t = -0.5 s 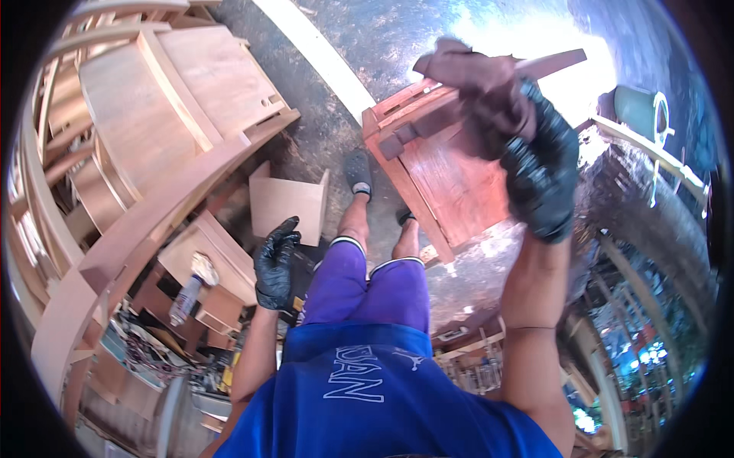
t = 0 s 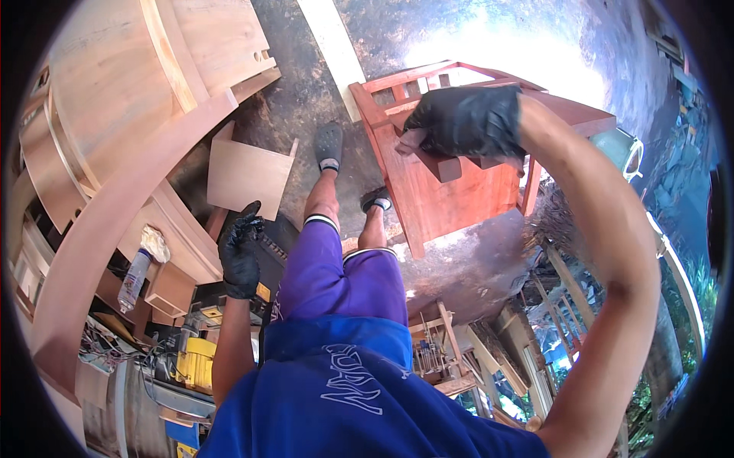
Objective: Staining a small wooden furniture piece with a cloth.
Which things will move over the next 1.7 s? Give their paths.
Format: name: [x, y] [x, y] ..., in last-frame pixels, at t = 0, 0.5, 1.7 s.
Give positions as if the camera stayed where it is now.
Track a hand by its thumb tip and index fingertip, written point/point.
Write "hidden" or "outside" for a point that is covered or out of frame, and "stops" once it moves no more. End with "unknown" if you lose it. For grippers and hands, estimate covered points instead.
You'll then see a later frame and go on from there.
brown staining cloth: [413, 140] [449, 88] [499, 157]
left hand: [256, 228]/[253, 207] [263, 224]/[264, 208] [260, 211]/[263, 196]
right hand: [415, 144]/[430, 153] [431, 99]/[413, 98] [508, 181]/[489, 153]

